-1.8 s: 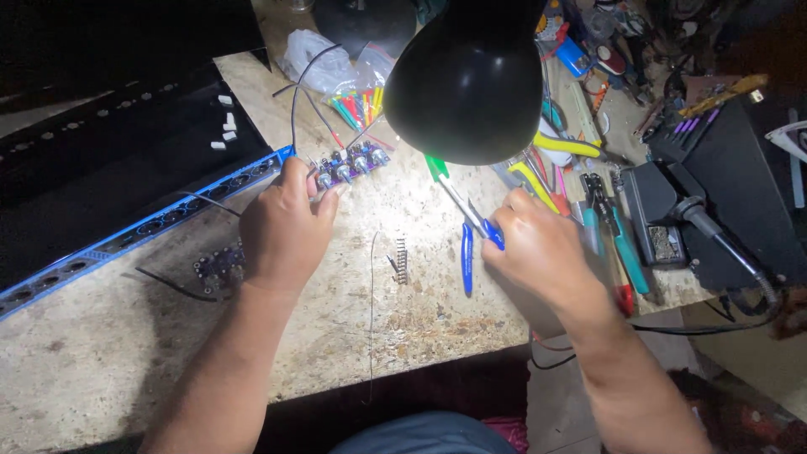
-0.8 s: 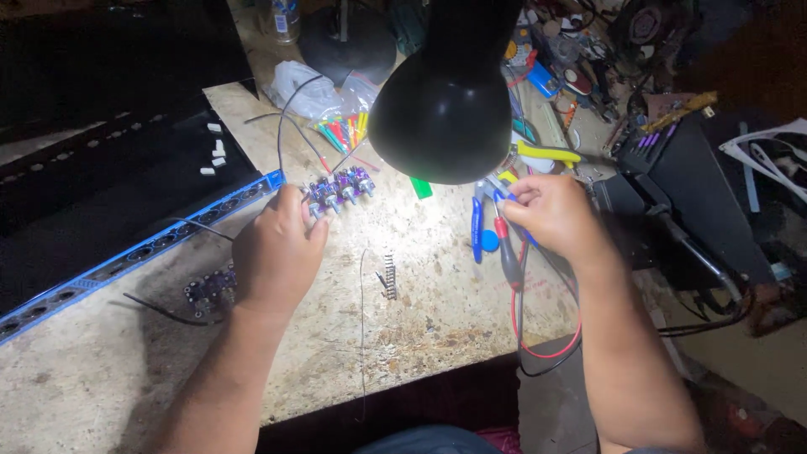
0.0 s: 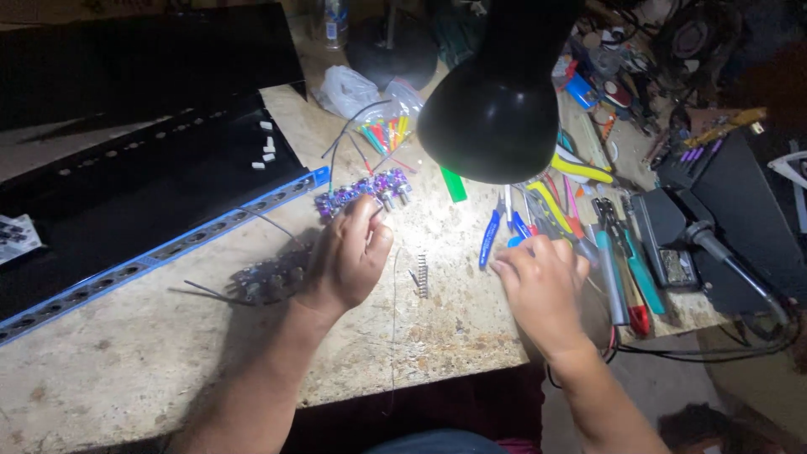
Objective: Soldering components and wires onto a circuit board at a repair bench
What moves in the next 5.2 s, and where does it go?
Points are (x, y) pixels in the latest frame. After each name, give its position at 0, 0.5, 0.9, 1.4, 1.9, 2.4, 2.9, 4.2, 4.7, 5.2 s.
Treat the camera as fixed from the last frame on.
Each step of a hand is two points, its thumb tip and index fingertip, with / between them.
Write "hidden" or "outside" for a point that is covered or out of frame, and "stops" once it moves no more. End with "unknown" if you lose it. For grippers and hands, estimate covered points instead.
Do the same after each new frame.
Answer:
green lighter: (453, 184) hidden hidden hidden hidden hidden hidden (440, 191) (410, 216) (409, 218)
thin black cable: (240, 301) (389, 198) (397, 203) (399, 206) (398, 208) (397, 215) (400, 215) (385, 204) stops
left hand: (383, 222)/(373, 229) (379, 210)/(382, 197) (381, 212)/(388, 198) (384, 215)/(391, 203) (382, 216)/(392, 205) (391, 220)/(395, 202) (396, 222)/(404, 199) (385, 214)/(382, 192) stops
right hand: (495, 267)/(499, 261) (421, 187)/(433, 181) (415, 203)/(422, 180) (409, 208)/(414, 187) (411, 208)/(416, 190) (405, 220)/(404, 190) (404, 224)/(402, 188) (438, 169)/(451, 162) (411, 186)/(405, 230) (411, 198)/(404, 233)

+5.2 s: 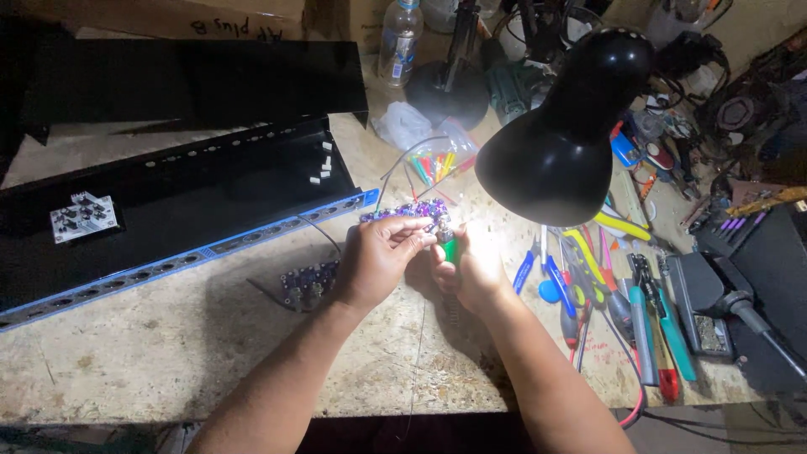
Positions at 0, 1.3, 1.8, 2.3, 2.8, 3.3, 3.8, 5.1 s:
green lighter: (449, 246) (488, 225) (502, 226) stops
yellow-handled wire stripper: (574, 243) (574, 243) (574, 243) (577, 245) (676, 231) (572, 320) (501, 280) (495, 261)
thin black cable: (427, 230) (424, 235) (434, 229) (442, 249) (435, 242) (440, 248) (460, 271) (465, 281)
left hand: (426, 235)/(430, 221) (427, 238)/(426, 209) (433, 232)/(431, 224) (448, 261)/(446, 235) (436, 247)/(446, 232) (443, 254)/(439, 246) (463, 278)/(461, 267) (465, 287)/(466, 279)
right hand: (450, 227)/(440, 260) (488, 189)/(474, 221) (514, 219)/(521, 215) (576, 256)/(588, 252) (697, 267)/(673, 284) (609, 375)/(552, 351) (489, 308)/(468, 297) (463, 274)/(463, 263)

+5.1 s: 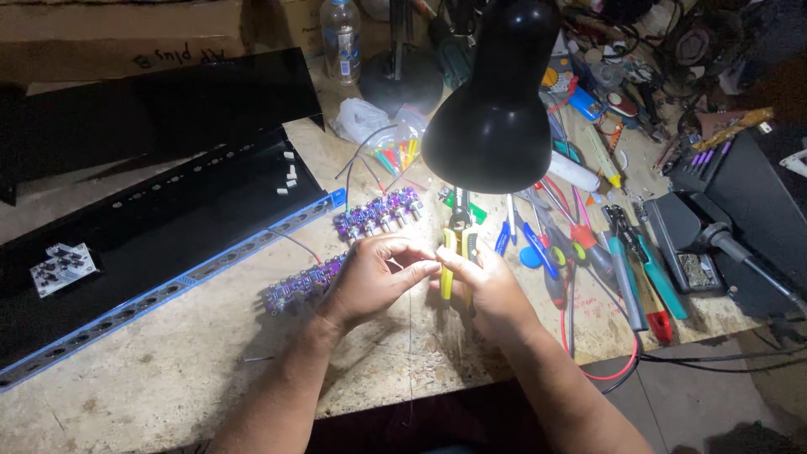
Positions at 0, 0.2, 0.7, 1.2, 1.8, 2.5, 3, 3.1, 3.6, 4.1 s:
yellow-handled wire stripper: (459, 236) (461, 246) (455, 281) (452, 281) (475, 247) (459, 236) (434, 271) (433, 269) (431, 270) (438, 274)
thin black cable: (434, 260) (419, 250) (419, 243) (415, 245) (423, 252) (429, 254) (407, 227) stops
left hand: (435, 266)/(435, 258) (422, 249)/(420, 239) (419, 248)/(427, 233) (423, 254)/(427, 227) (428, 257)/(428, 233) (432, 250)/(431, 241) (406, 228)/(403, 231) (407, 228)/(403, 231) (398, 229)/(399, 227) (403, 235)/(403, 234)
right hand: (431, 254)/(433, 243) (451, 267)/(448, 258) (466, 306)/(439, 300) (463, 310)/(434, 291) (456, 278)/(457, 265) (440, 259)/(441, 240) (435, 290)/(417, 282) (435, 288)/(416, 272) (429, 292)/(418, 289) (433, 299)/(436, 258)

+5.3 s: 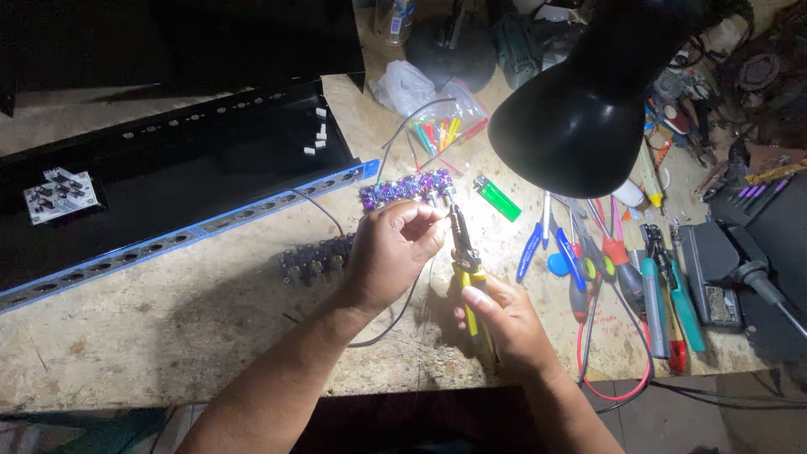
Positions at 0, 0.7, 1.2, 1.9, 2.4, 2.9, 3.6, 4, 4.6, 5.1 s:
yellow-handled wire stripper: (468, 270) (466, 271) (473, 271) (479, 273) (480, 272) (473, 278) (468, 278) (468, 277) (484, 288) (544, 281)
thin black cable: (441, 222) (442, 220) (445, 217) (443, 221) (444, 223) (446, 224) (444, 223) (445, 221) (451, 230) (428, 205)
left hand: (441, 227)/(441, 223) (440, 228)/(439, 220) (442, 228)/(440, 221) (443, 229)/(443, 222) (444, 233)/(443, 226) (444, 234)/(444, 225) (443, 232)/(443, 222) (443, 224)/(439, 222) (443, 230)/(447, 224) (424, 212)/(428, 201)
right hand: (467, 292)/(454, 291) (465, 296)/(451, 297) (496, 293)/(447, 267) (509, 289)/(451, 274) (508, 294)/(452, 275) (473, 300)/(456, 301) (463, 303)/(453, 291) (461, 299)/(461, 264) (482, 312)/(486, 277) (532, 304)/(541, 256)

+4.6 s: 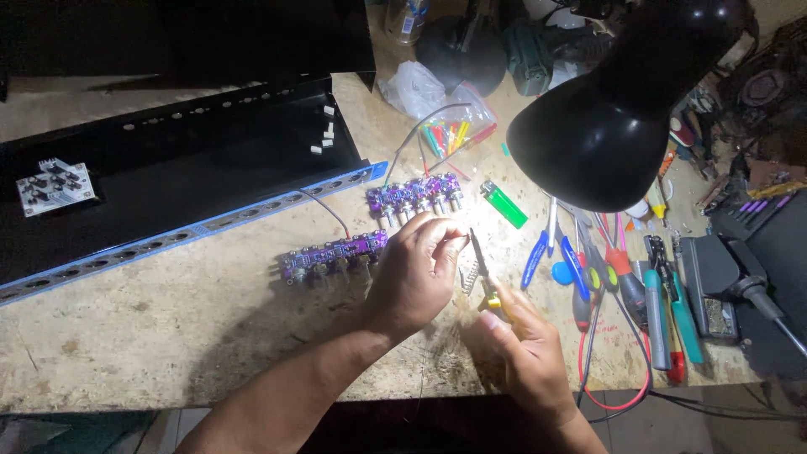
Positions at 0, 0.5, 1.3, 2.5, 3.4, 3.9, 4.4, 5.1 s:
yellow-handled wire stripper: (490, 295) (554, 292) (482, 278) (491, 287) (489, 289) (494, 294) (674, 267) (605, 235)
thin black cable: (463, 237) (439, 211) (459, 226) (458, 241) (455, 245) (458, 243) (432, 219) (462, 246)
left hand: (455, 237)/(459, 231) (435, 218)/(440, 206) (455, 231)/(459, 219) (454, 242)/(450, 248) (451, 245)/(448, 250) (453, 242)/(462, 231) (422, 221)/(434, 224) (466, 247)/(465, 241)
right hand: (488, 320)/(493, 284) (541, 315)/(549, 265) (469, 305)/(482, 261) (490, 310)/(477, 291) (484, 315)/(492, 274) (491, 318)/(496, 276) (674, 284)/(651, 268) (581, 237)/(600, 214)

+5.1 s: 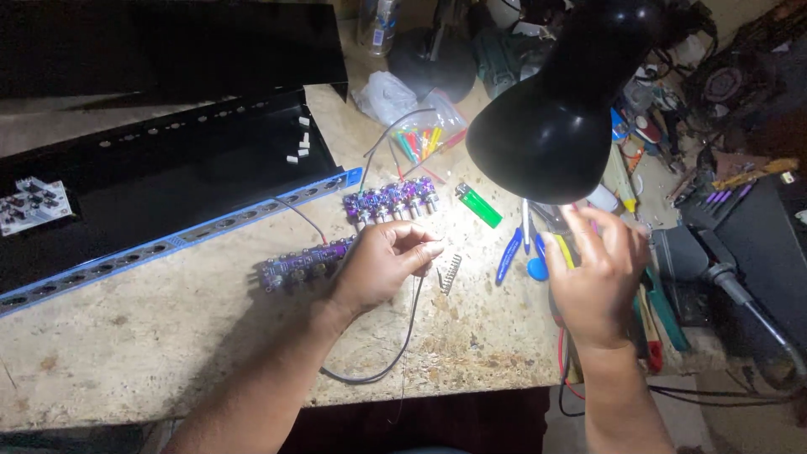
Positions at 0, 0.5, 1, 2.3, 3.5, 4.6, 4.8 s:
thin black cable: (435, 247) (455, 266) (454, 266) (460, 263) stops
left hand: (439, 248)/(437, 242) (453, 270)/(450, 257) (453, 271)/(452, 254) (454, 267)/(448, 239) (459, 270)/(437, 247) (457, 271)/(434, 261) (461, 270)/(434, 252)
right hand: (550, 233)/(564, 210) (480, 269)/(468, 264) (466, 269)/(464, 263) (467, 294)/(472, 266) (485, 288)/(477, 273) (479, 277)/(482, 285) (490, 276)/(489, 265)

